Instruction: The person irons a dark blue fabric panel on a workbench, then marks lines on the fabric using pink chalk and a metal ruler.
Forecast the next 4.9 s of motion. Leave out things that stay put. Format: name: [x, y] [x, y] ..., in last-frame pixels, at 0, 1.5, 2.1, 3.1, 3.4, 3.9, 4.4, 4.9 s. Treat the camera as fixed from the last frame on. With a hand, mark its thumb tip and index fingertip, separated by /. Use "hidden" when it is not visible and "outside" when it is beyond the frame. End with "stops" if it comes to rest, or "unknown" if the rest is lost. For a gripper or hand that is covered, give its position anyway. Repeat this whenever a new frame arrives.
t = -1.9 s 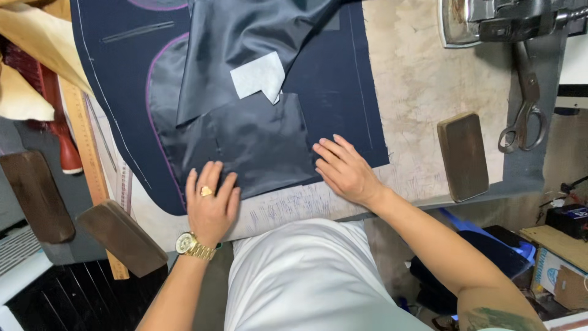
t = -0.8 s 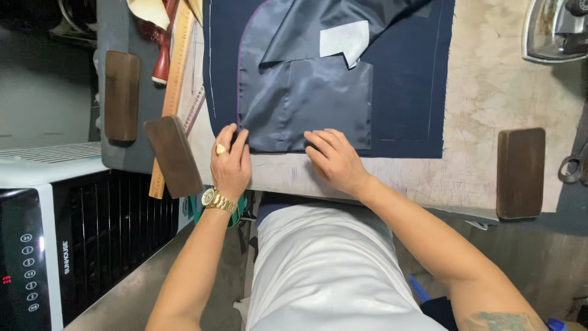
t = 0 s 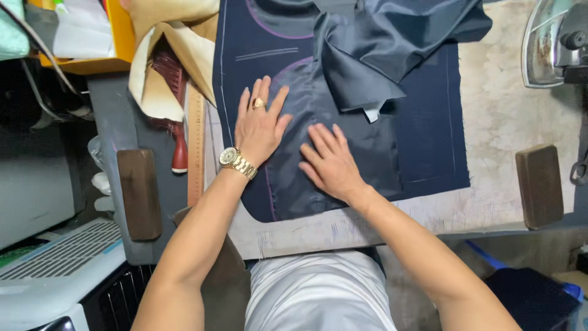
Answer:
navy jacket panel with satin lining: [340, 97] [337, 103] [336, 116] [341, 120] stops
left hand: [290, 113]/[285, 87] [298, 191]/[297, 182] [299, 224]/[302, 220] [308, 232]/[310, 224] [324, 229]/[320, 208] [336, 201]/[334, 179] [344, 188]/[341, 164] [335, 194]/[331, 176]
right hand: [298, 161]/[301, 145] [336, 216]/[338, 210] [328, 229]/[324, 223] [353, 220]/[352, 221] [375, 233]/[374, 232] [400, 225]/[400, 221] [410, 213]/[410, 210] [435, 221]/[436, 218]

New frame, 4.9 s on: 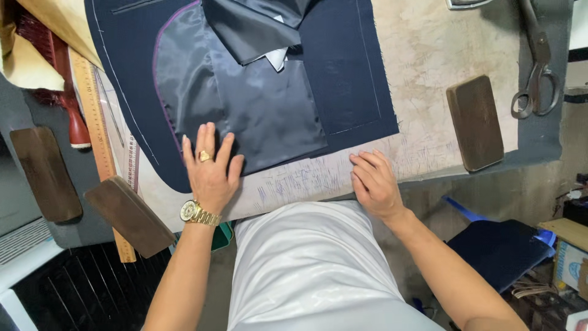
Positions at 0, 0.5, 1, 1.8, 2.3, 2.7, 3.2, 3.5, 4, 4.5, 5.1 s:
left hand: [242, 153]/[233, 135] [259, 187]/[255, 166] [258, 193]/[252, 170] [264, 189]/[263, 168] [258, 185]/[257, 163] [257, 186]/[257, 165] [187, 138]/[178, 118] [211, 113]/[195, 84] [207, 98]/[192, 68] [217, 95]/[204, 63] [223, 98]/[215, 70]
right hand: [350, 171]/[351, 168] [269, 190]/[266, 184] [276, 188]/[275, 181] [317, 165]/[319, 159] [272, 183]/[272, 177] [274, 183]/[274, 176] [268, 170]/[266, 164] [255, 151]/[255, 144] [234, 111]/[232, 106] [234, 92]/[232, 83] [238, 194]/[232, 189]

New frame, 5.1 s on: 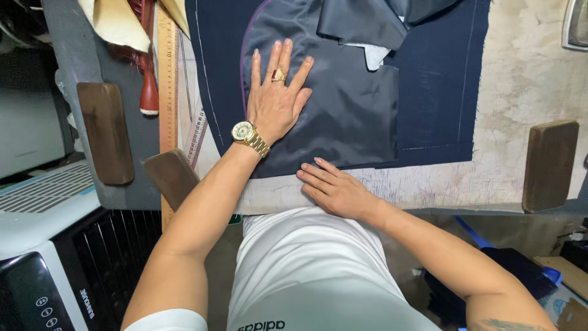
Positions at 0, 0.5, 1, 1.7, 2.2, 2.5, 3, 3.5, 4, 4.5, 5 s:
pink tailor's chalk: hidden hidden hidden hidden hidden hidden hidden outside outside outside [479, 150]
tan and cream pressing cloth: [124, 20] [124, 20] [124, 20] [124, 20] [124, 20] [124, 20] outside outside stops
left hand: [309, 89]/[312, 59] [313, 68]/[312, 38] [290, 28]/[291, 1] [321, 54]/[321, 20] [340, 87]/[355, 60] [340, 90]/[348, 61] outside outside outside outside [439, 180]/[436, 186]
right hand: [306, 191]/[300, 185] [314, 182]/[313, 175] [333, 100]/[334, 90] [358, 104]/[362, 94] [366, 104]/[371, 91] [352, 108]/[362, 89] [349, 115]/[357, 97] [352, 114]/[358, 98] [403, 111]/[406, 102] [408, 127]/[407, 123] [466, 152]/[456, 144]

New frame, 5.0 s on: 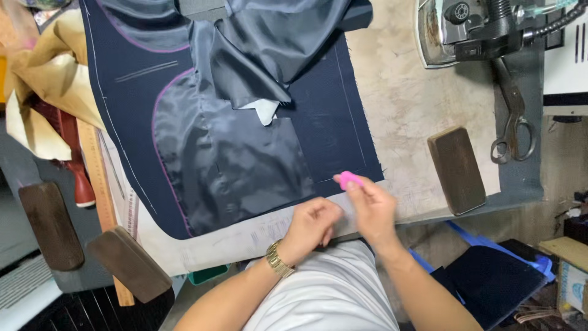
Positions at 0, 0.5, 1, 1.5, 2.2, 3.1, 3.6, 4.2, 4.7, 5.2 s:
navy jacket panel with satin lining: [234, 101] [234, 101] [234, 101] [236, 127] [239, 129] [240, 126] [241, 131] [241, 129] [238, 125] [230, 106]
pink tailor's chalk: [350, 180] [381, 130] [354, 123] [402, 136] [399, 146] [399, 146] [399, 146] [399, 146] [399, 146] [403, 140]
left hand: [340, 208]/[341, 214] [369, 221]/[370, 219] [257, 186]/[259, 180] [162, 228]/[140, 225] [168, 227]/[151, 226] [304, 202]/[309, 193] [285, 196]/[287, 194] [272, 192]/[275, 190] [301, 203]/[295, 199] [286, 147]/[289, 138]
right hand: [348, 182]/[341, 175] [379, 134]/[374, 129] [356, 127]/[351, 122] [406, 138]/[411, 133] [334, 116]/[328, 105] [326, 96]/[327, 91] [343, 206]/[342, 201] [326, 231]/[322, 223] [370, 199]/[363, 192] [401, 148]/[414, 135]

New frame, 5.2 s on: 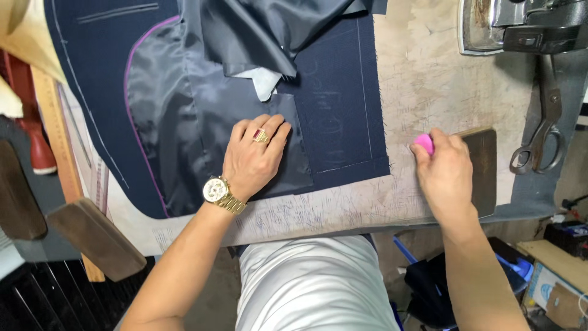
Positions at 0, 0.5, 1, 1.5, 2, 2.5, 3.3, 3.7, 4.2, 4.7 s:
navy jacket panel with satin lining: [225, 87] [225, 87] [225, 87] [225, 87] [225, 87] [226, 80] [181, 87] [169, 84] [134, 94] [105, 64]
pink tailor's chalk: [424, 143] [307, 94] [284, 78] [278, 75] [290, 175] [140, 268] [107, 254] [91, 260] [53, 264] outside
brown rectangular weight block: [96, 239] [96, 239] [96, 239] [96, 239] [96, 239] [96, 239] outside outside outside outside
brown rectangular weight block: [18, 191] [18, 191] [18, 191] [18, 191] [18, 191] [18, 191] [18, 191] [2, 153] outside outside
thin ruler with dark red markings: [101, 184] [101, 184] [101, 184] [101, 184] [101, 184] [101, 184] [101, 184] [101, 184] [101, 184] [124, 164]
left hand: [285, 134]/[289, 124] [288, 115]/[292, 99] [282, 113]/[288, 97] [279, 113]/[287, 96] [159, 212]/[136, 202] [164, 198]/[138, 183] outside outside outside [111, 199]/[100, 206]
right hand: [414, 148]/[431, 135] [311, 114]/[319, 100] [299, 100]/[306, 90] [294, 97]/[300, 88] [311, 167]/[309, 164] [182, 231]/[185, 231] [172, 217]/[176, 217] [162, 225]/[166, 223] [157, 221]/[159, 218] outside

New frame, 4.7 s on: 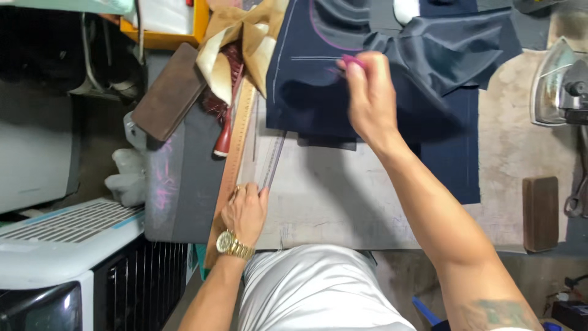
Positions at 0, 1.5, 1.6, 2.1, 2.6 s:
navy jacket panel with satin lining: [381, 83] [403, 97] stops
pink tailor's chalk: [352, 62] [417, 162] stops
thin ruler with dark red markings: [274, 164] [356, 137] [357, 136] [360, 136] [361, 133]
left hand: [267, 189]/[255, 193] [392, 131]/[401, 122] [393, 130]/[401, 122] stops
right hand: [354, 64]/[347, 70] [414, 161]/[413, 159] stops

